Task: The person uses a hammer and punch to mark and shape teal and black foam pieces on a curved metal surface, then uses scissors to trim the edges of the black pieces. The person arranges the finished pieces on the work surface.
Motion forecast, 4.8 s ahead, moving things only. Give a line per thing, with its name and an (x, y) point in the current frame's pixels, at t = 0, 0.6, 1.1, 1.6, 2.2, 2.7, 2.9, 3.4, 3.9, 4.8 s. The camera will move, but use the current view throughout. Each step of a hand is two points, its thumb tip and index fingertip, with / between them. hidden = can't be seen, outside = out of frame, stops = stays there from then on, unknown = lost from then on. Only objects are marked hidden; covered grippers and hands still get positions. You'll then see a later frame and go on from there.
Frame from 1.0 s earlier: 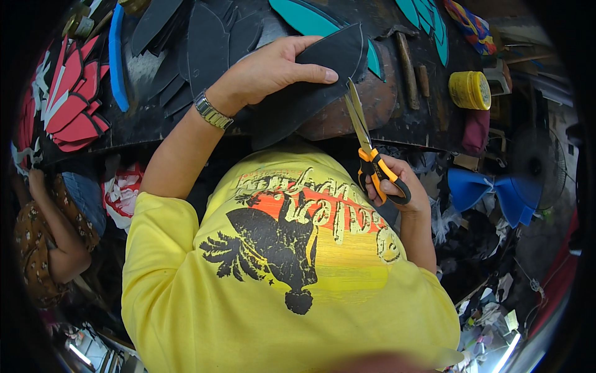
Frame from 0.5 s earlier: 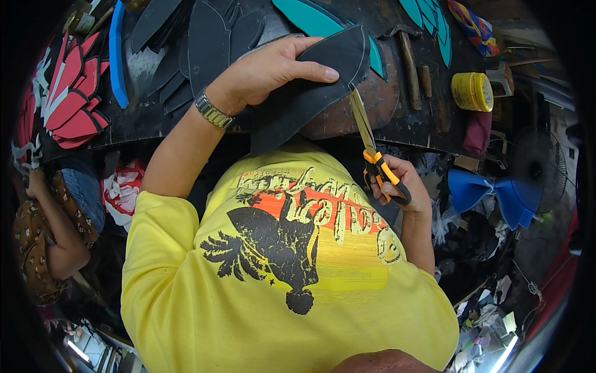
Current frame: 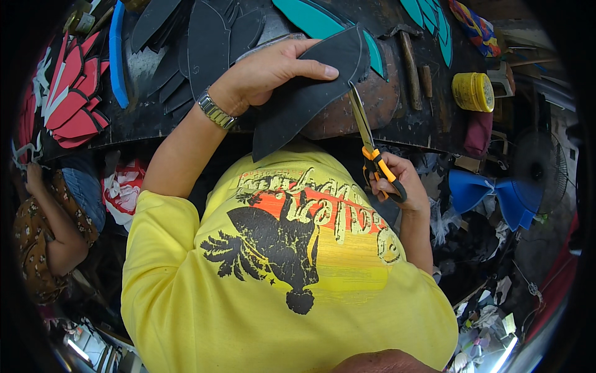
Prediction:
orange and black scissors: (372, 154) (369, 151) (363, 141) (381, 123) (366, 120) (365, 121) (366, 144) (363, 162) stops
black leaf-shaped foam piece: (305, 93) (305, 93) (278, 55) (212, 43) stops
teal and black foam piece: (309, 19) (309, 19) (309, 19) (329, 32) (331, 24) (297, 18) (299, 72) (299, 95) stops
left hand: (336, 73)/(341, 60) (336, 73)/(341, 60) (302, 48)/(301, 18) (332, 50)/(350, 19) (333, 37)/(336, 28) outside (321, 41)/(330, 35) (326, 72)/(325, 53) (324, 77)/(332, 58) (323, 78)/(332, 61)
right hand: (372, 182)/(373, 171) (370, 182)/(375, 170) (363, 171)/(372, 165) (391, 146)/(377, 155) (376, 141)/(364, 151) (377, 139)/(361, 152) (383, 176)/(356, 162) (374, 194)/(364, 181) (374, 198)/(373, 184) (371, 194)/(372, 181)

